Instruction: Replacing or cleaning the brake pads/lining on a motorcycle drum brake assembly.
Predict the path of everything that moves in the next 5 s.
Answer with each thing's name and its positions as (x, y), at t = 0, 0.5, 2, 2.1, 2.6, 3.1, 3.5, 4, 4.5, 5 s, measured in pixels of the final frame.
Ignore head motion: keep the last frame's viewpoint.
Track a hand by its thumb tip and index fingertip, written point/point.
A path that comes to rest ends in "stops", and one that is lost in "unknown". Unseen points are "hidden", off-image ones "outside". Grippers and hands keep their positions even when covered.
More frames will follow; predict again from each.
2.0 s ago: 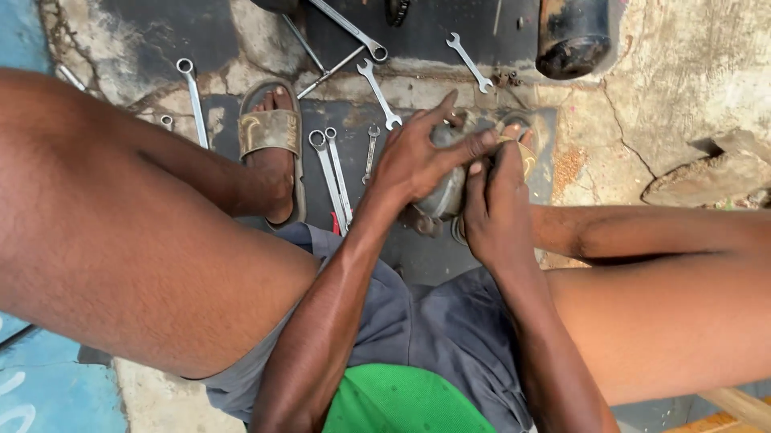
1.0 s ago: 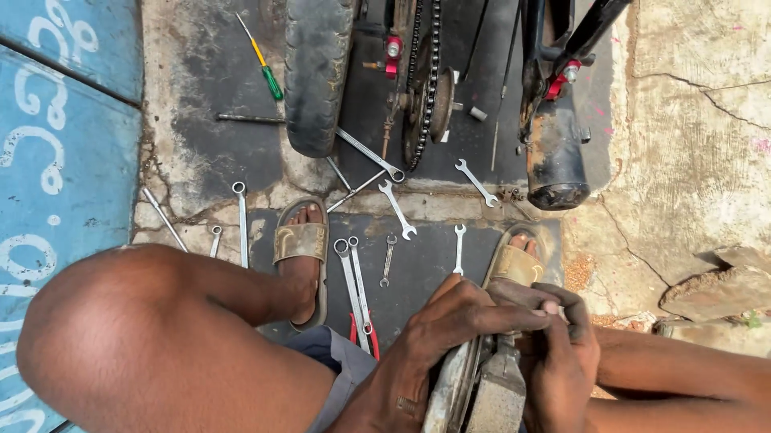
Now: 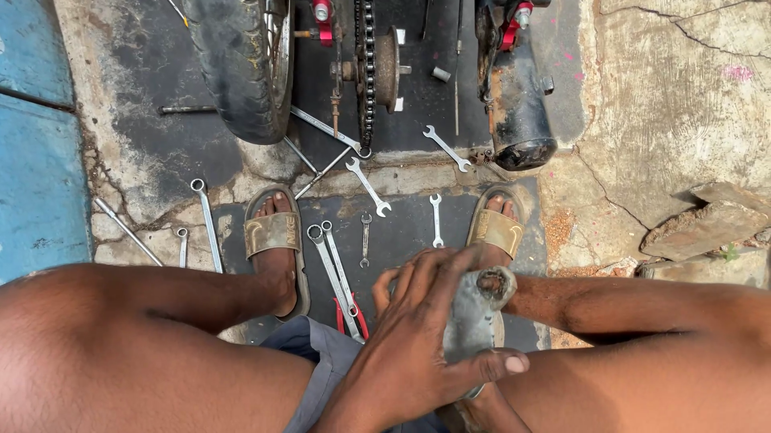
drum brake plate with shoes: (472, 325) (470, 304) (406, 292) (402, 292) (408, 303) (399, 293) (399, 281) (426, 301) (447, 309) (439, 324)
small dark sandpaper piece: hidden hidden hidden hidden hidden hidden (481, 335) (471, 313) hidden hidden
left hand: (517, 372)/(454, 245) (389, 384)/(436, 272) (331, 265)/(386, 258) (334, 262)/(375, 264) (353, 252)/(384, 268) (308, 280)/(369, 256) (324, 266)/(362, 249) (377, 310)/(399, 287) (418, 345)/(432, 271) (421, 372)/(436, 259)
right hand: (478, 320)/(464, 268) (489, 279)/(475, 266) (453, 310)/(456, 286) (451, 312)/(455, 289) (436, 335)/(449, 284) (428, 334)/(433, 284) (470, 345)/(490, 345) (471, 325)/(478, 303) (447, 325)/(496, 276) (434, 362)/(480, 287)

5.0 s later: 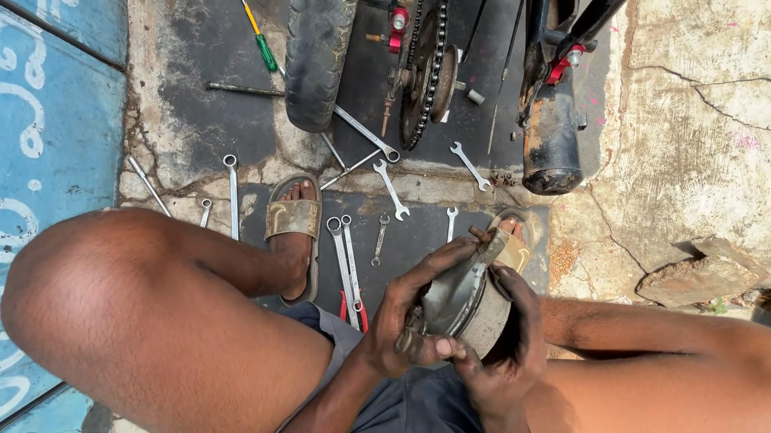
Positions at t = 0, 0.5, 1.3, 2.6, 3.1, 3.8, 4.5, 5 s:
drum brake plate with shoes: (467, 307) (462, 317) (467, 319) (460, 295) (452, 295) (454, 301) (454, 311) (458, 300)
left hand: (454, 345)/(467, 248) (458, 361)/(470, 267) (459, 366)/(469, 272) (461, 336)/(462, 244) (469, 337)/(465, 240) (478, 347)/(474, 249) (471, 335)/(471, 258) (483, 338)/(473, 249)
right hand: (460, 341)/(506, 279) (508, 306)/(505, 283) (529, 317)/(517, 301) (449, 366)/(450, 349) (503, 314)/(507, 303) (508, 323)/(494, 303) (483, 363)/(480, 344) (508, 311)/(502, 298)

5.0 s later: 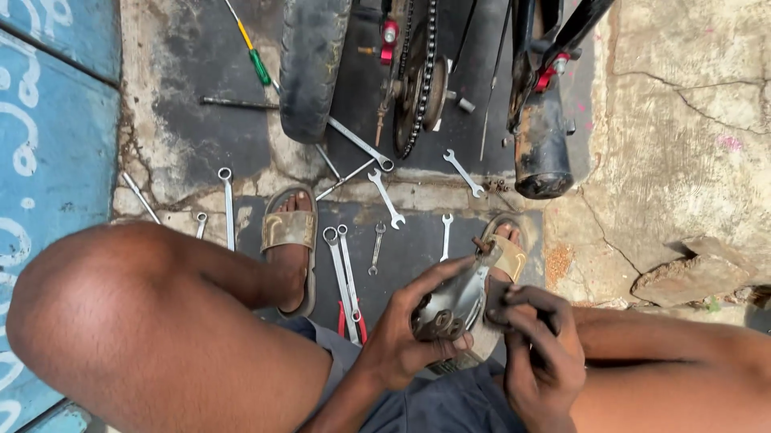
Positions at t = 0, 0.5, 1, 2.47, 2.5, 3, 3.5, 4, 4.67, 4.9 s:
drum brake plate with shoes: (458, 313) (456, 311) (450, 305) (454, 312) (453, 312) (463, 325) (465, 329) (461, 331) (455, 322) (458, 324)
small dark sandpaper piece: (498, 301) (494, 303) hidden hidden hidden (504, 316) (505, 316) (504, 328) (502, 344) (498, 304)
left hand: (484, 351)/(471, 260) (480, 338)/(471, 266) (470, 324)/(466, 263) (485, 363)/(480, 272) (484, 360)/(479, 272) (477, 376)/(488, 275) (458, 371)/(489, 280) (450, 368)/(488, 283) (463, 356)/(480, 279) (454, 344)/(477, 274)
right hand: (507, 322)/(501, 309) (504, 308)/(499, 300) (488, 316)/(482, 307) (493, 345)/(484, 338) (497, 339)/(486, 333) (512, 322)/(506, 313) (511, 322)/(505, 316) (500, 334)/(492, 332) (485, 352)/(470, 342) (507, 328)/(498, 318)

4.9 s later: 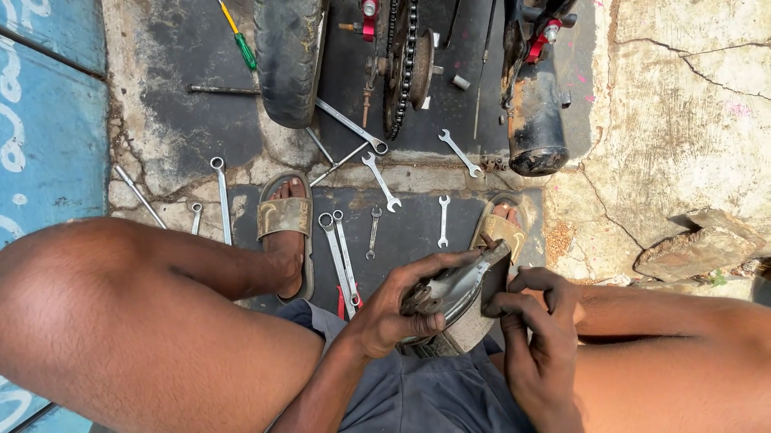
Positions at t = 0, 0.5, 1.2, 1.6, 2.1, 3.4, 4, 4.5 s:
left hand: (445, 329)/(472, 256) (445, 331)/(472, 261) (441, 337)/(474, 265) (431, 339)/(478, 270) (418, 324)/(478, 262) (418, 326)/(473, 261) (420, 321)/(474, 257) (424, 321)/(472, 256)

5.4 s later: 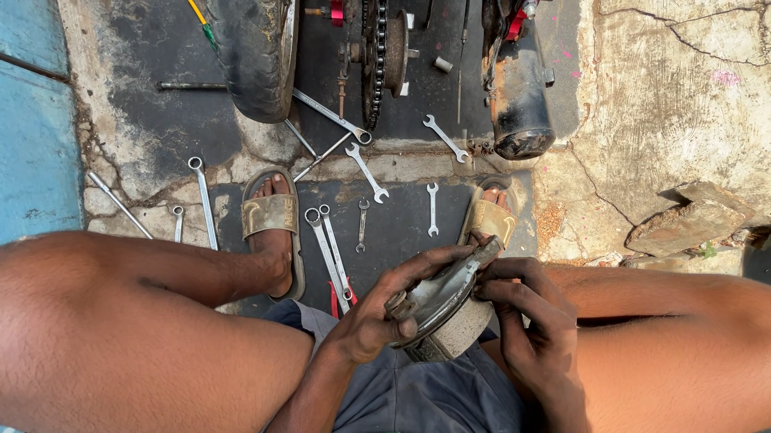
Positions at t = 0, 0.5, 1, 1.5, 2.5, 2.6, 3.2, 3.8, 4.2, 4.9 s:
drum brake plate with shoes: (443, 309) (443, 309) (442, 307) (442, 306) (434, 301) (434, 297) (430, 291) (430, 285) stops
small dark sandpaper piece: hidden hidden hidden hidden (465, 304) (480, 277) (457, 305) (463, 288) (446, 298) (461, 268)
left hand: (415, 327)/(462, 251) (417, 328)/(464, 249) (422, 327)/(463, 248) (422, 328)/(460, 247) (438, 333)/(457, 246) (443, 333)/(455, 246) (445, 323)/(447, 236) (446, 312)/(443, 234) (438, 295)/(441, 233) (428, 280)/(436, 232)
right hand: (488, 291)/(478, 288) (489, 289)/(482, 286) (489, 293)/(478, 287) (492, 291)/(475, 286) (460, 337)/(438, 341) (495, 309)/(468, 298) (459, 359)/(434, 348) (465, 310)/(452, 308) (455, 307)/(443, 306) (473, 277)/(461, 265)

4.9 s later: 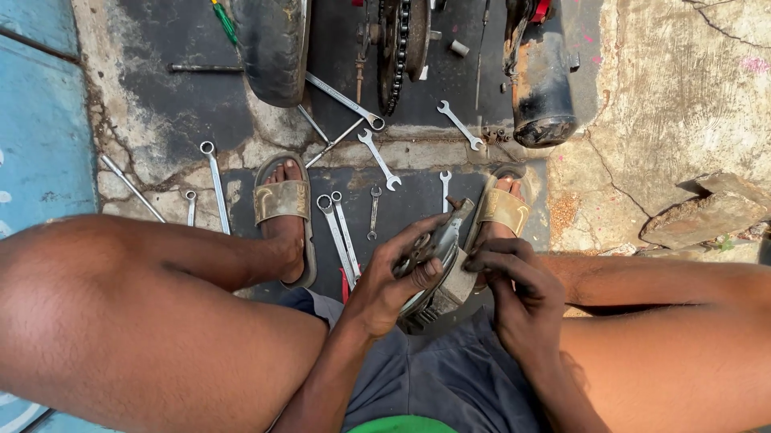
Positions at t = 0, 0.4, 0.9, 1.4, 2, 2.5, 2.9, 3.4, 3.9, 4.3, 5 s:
drum brake plate with shoes: (438, 274) (439, 283) (433, 278) (431, 277) (440, 286) (441, 292) (444, 284) (444, 286) (460, 307) (459, 322) (448, 314)
small dark sandpaper piece: (473, 262) (463, 288) (458, 283) (463, 283) (466, 288) (480, 293) (488, 276) (481, 290) (517, 299) hidden hidden
left hand: (443, 272)/(449, 226) (440, 260)/(456, 225) (430, 255)/(446, 224) (434, 262)/(445, 224) (436, 267)/(451, 225) (433, 273)/(461, 229) (436, 270)/(459, 231) (442, 297)/(465, 234) (422, 338)/(477, 246) (433, 379)/(479, 282) (431, 376)/(470, 276)
right hand: (484, 272)/(473, 259) (462, 315)/(448, 314) (465, 309)/(449, 303) (480, 290)/(466, 280) (460, 317)/(453, 317) (464, 332)/(459, 337) (497, 285)/(490, 285) (489, 304)/(478, 304) (531, 309)/(528, 318) (524, 303)/(515, 306) (506, 300)/(495, 299)

